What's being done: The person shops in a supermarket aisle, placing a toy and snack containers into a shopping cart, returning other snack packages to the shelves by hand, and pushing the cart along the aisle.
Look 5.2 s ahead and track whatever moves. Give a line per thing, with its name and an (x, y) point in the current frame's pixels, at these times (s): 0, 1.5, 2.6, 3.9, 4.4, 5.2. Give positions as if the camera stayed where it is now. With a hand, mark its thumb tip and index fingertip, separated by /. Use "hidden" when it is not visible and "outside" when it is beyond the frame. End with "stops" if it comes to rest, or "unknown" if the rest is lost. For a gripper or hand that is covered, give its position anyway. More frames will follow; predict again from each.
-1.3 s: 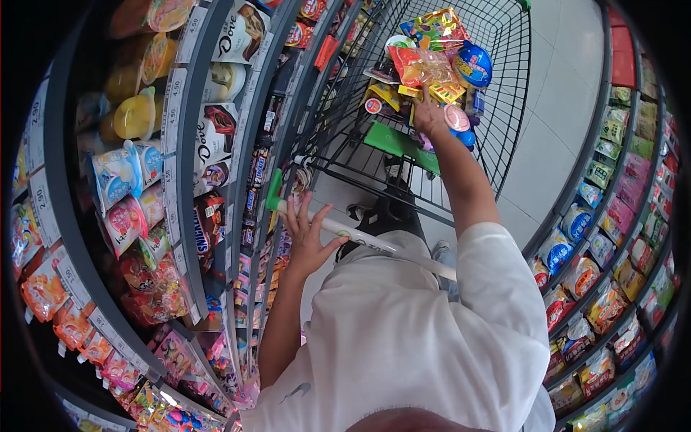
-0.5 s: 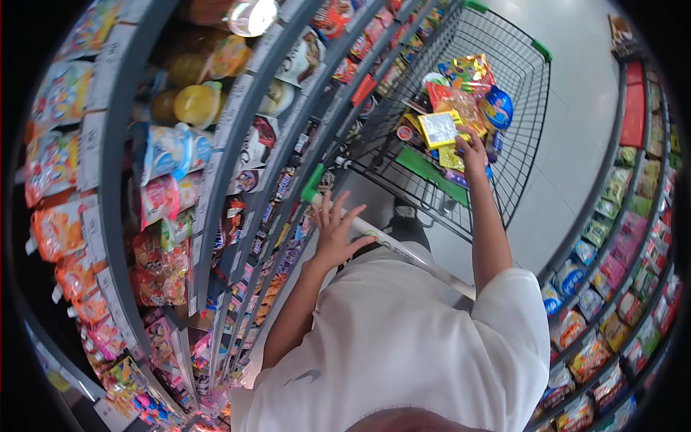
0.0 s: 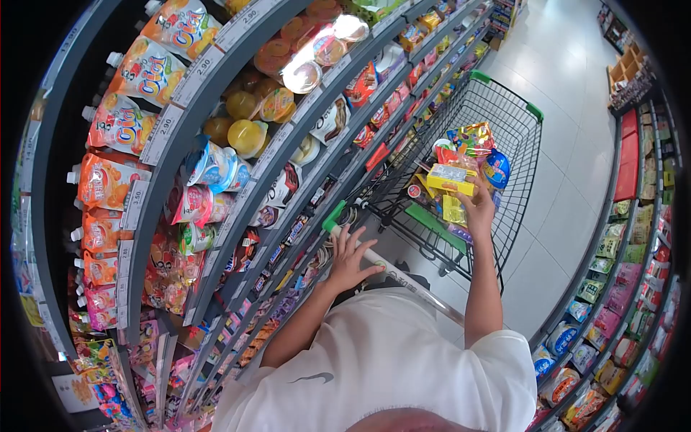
black wire shopping cart with green trim: (456, 178) (462, 178) (497, 128) (537, 81) (546, 68) (544, 69)
small yellow candy box: (451, 179) (485, 167) stops
left hand: (381, 268)/(374, 241) (394, 251)/(387, 229) (425, 141)/(419, 147) (479, 97)/(474, 95) (491, 85)/(489, 80) (492, 81)/(489, 71)
right hand: (458, 193)/(467, 179) (450, 230)/(453, 224) (483, 183)/(485, 185) (528, 122)/(528, 126) (535, 111)/(534, 116) (530, 108)/(530, 111)

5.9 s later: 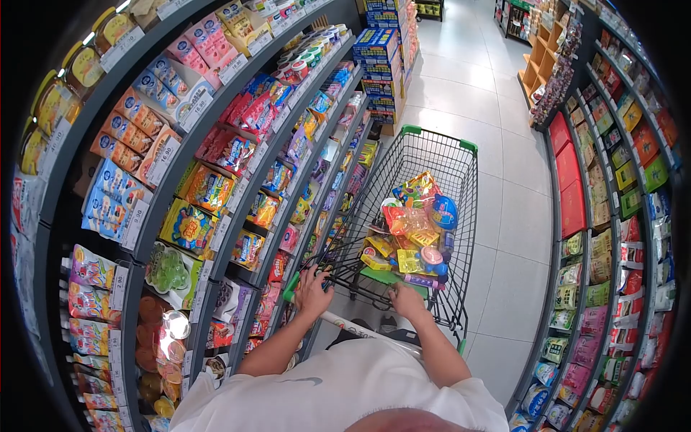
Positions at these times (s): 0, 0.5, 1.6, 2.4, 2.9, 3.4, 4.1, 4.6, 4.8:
black wire shopping cart with green trim: (410, 228) (410, 228) (410, 228) (412, 225) (416, 225) (416, 216) (417, 211) (405, 208) (406, 207)
right hand: (390, 292)/(395, 289) (390, 292)/(394, 287) (393, 287)/(398, 283) (392, 286)/(396, 281) (410, 259)/(412, 252) (407, 239)/(409, 239) (392, 234)/(390, 236) (383, 232)/(380, 231) (390, 236)/(385, 235)

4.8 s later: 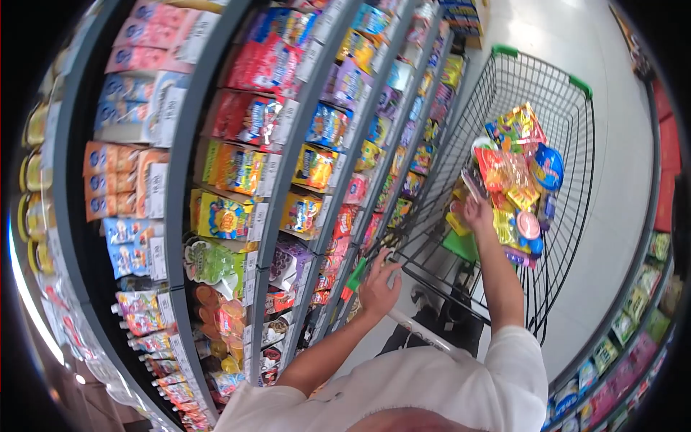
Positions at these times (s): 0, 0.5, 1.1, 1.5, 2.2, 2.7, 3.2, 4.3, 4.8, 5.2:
black wire shopping cart with green trim: (499, 192) (506, 204) (505, 204) (501, 203) (496, 203) (485, 204) (488, 202) (499, 212) stops
purple grape-shaped jelly pack: (472, 184) (482, 208) (479, 205) (498, 184) (487, 179) (475, 176) stops
yellow Alpenliebe bag with colorful gummy print: (466, 198) (466, 198) (466, 198) (466, 198) (466, 198) (463, 197) (466, 193) (409, 268) (388, 259) (393, 272)
yellow Alpenliebe bag with orange fruit print: (458, 222) (458, 222) (458, 222) (458, 222) (458, 222) (456, 216) (462, 219) (408, 313) (409, 294) (412, 304)
left hand: (398, 277)/(399, 265) (396, 278)/(398, 267) (394, 277)/(397, 269) (394, 277)/(397, 269) (396, 279)/(398, 272) (395, 279)/(398, 273) (396, 279)/(399, 275) (387, 287)/(397, 267) (370, 292)/(369, 262) (354, 280)/(357, 261)
right hand: (477, 195)/(471, 192) (485, 219)/(479, 219) (485, 212)/(479, 213) (502, 194)/(496, 192) (480, 193)/(475, 191) (449, 194)/(465, 187) (469, 196)/(473, 192) (432, 272)/(427, 249) (405, 299)/(408, 279) (417, 298)/(414, 293)

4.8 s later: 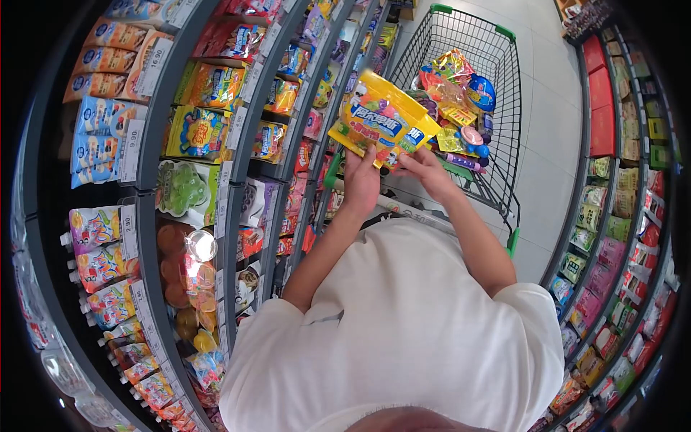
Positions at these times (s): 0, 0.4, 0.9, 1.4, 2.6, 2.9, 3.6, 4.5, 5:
yellow Alpenliebe bag with colorful gummy print: (380, 119) (386, 138) (367, 142) (373, 157) (323, 184) (321, 173) (332, 154) (338, 131) (311, 142)
yellow Alpenliebe bag with orange fruit print: (408, 137) (413, 146) (419, 148) (422, 165) (409, 167) (411, 161) (412, 137) (416, 116) (414, 104)
left hand: (372, 145)/(362, 126) (348, 149)/(346, 136) (334, 162)/(339, 152) (340, 176)/(345, 164) (329, 187)/(333, 172) (324, 179)/(332, 166) (337, 157)/(346, 149) (342, 139)/(349, 131) (320, 150)/(323, 144)
right hand: (401, 156)/(395, 146) (412, 149)/(406, 151) (430, 157)/(417, 153) (420, 194)/(424, 172) (420, 197)/(429, 181) (421, 190)/(429, 175) (423, 163)/(433, 150) (427, 141)/(434, 131) (427, 127)/(435, 115)

